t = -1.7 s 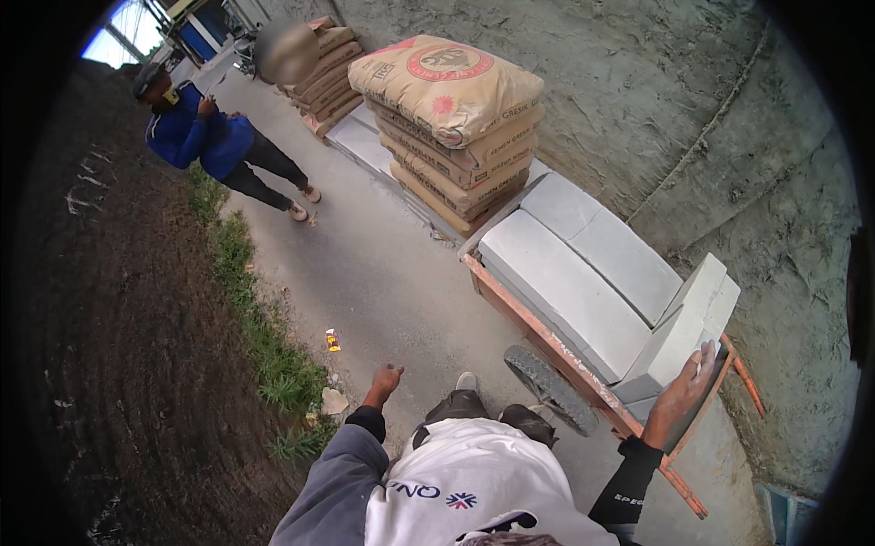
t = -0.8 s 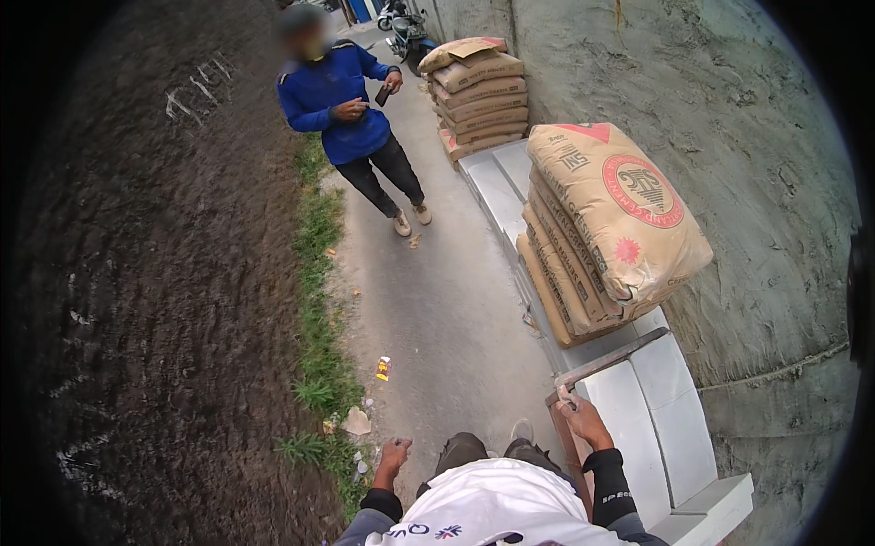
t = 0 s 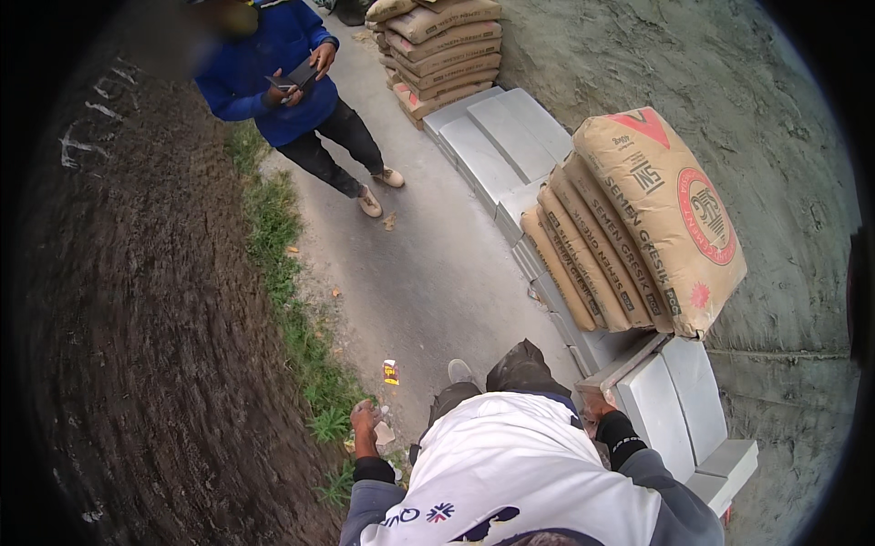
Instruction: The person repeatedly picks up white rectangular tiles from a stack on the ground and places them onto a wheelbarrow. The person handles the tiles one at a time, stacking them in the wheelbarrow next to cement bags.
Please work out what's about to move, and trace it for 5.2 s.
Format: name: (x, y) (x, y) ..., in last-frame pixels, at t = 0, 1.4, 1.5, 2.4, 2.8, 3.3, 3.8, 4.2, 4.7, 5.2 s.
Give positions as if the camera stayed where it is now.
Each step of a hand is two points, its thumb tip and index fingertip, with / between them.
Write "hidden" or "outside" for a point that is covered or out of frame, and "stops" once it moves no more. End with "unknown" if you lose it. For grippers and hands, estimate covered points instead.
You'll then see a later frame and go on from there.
white rectangular block: (480, 160) (480, 160) (480, 160) (481, 168) (474, 169) (467, 170) (453, 158) (485, 158) (465, 156) (439, 227)
left hand: (371, 398)/(373, 400) (368, 142)/(364, 148) (374, 136)/(370, 142) (458, 134)/(448, 135) (441, 136)/(432, 142) (426, 135)/(422, 148) (433, 109)/(422, 120) (494, 116)/(483, 108) (479, 125)/(473, 117) (470, 190)/(481, 182)
right hand: (576, 396)/(579, 392) (505, 236)/(513, 248) (499, 227)/(508, 237) (446, 185)/(446, 196) (453, 177)/(450, 186) (475, 183)/(467, 200) (482, 168)/(471, 171) (493, 165)/(485, 163) (452, 174)/(465, 190) (422, 256)/(428, 253)

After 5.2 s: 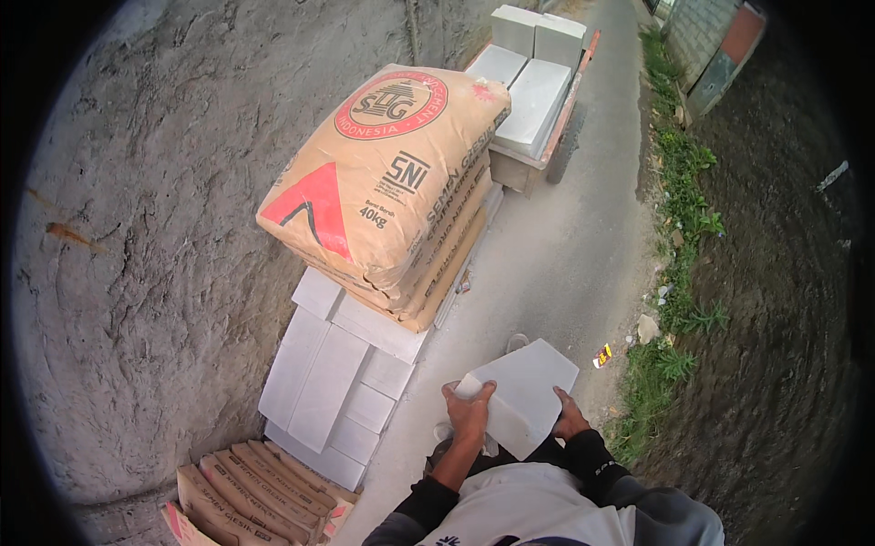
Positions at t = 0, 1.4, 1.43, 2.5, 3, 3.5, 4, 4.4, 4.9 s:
white rectangular block: (520, 393) (647, 98) (644, 90) outside outside outside outside stops
left hand: (491, 383)/(463, 381) (636, 69)/(617, 67) (634, 61)/(615, 59) outside outside outside outside outside outside
right hand: (555, 388)/(541, 388) (668, 123)/(656, 124) (667, 111)/(655, 112) outside outside/(528, 5) outside/(533, 3) outside outside outside

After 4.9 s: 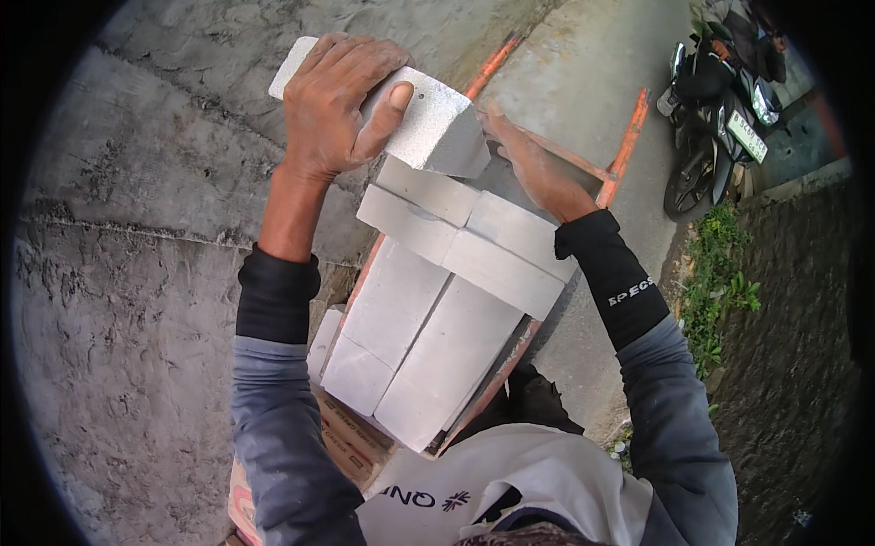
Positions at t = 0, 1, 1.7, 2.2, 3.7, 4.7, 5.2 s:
white rectangular block: (390, 112) (376, 102) (395, 128) (443, 153) (454, 139) stops
left hand: (407, 85)/(400, 62) (392, 66)/(383, 47) (406, 106)/(399, 89) (454, 147)/(449, 135) (473, 423)/(471, 421) outside/(396, 533) (479, 543)/(487, 537)
right hand: (486, 130)/(478, 115) (423, 175)/(461, 91) (426, 182)/(453, 119) (485, 136)/(483, 152) (519, 253)/(515, 226) (431, 489)/(434, 472) (500, 414)/(511, 403)

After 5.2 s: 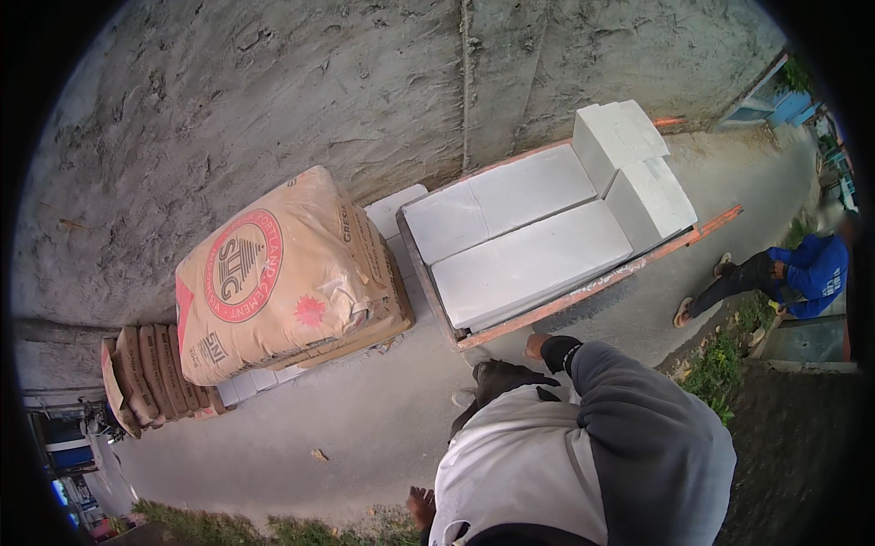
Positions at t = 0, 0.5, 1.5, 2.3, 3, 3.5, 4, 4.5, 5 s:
white rectangular block: hidden hidden (236, 346) (236, 346) (236, 346) (236, 346) (243, 346) (254, 360) (254, 373)
left hand: (405, 485)/(412, 486) (375, 469)/(378, 468) (213, 522)/(212, 521) (117, 514)/(115, 513) (85, 464)/(85, 461) (143, 392)/(148, 386) (211, 361)/(213, 367) (220, 375)/(225, 384) (215, 389)/(225, 394)
right hand: (517, 354)/(529, 352) (452, 360)/(462, 354) (221, 445)/(224, 443) (108, 491)/(111, 494) (86, 434)/(85, 433) (165, 391)/(170, 388) (249, 420)/(255, 424) (250, 378)/(260, 386) (243, 369)/(258, 377)

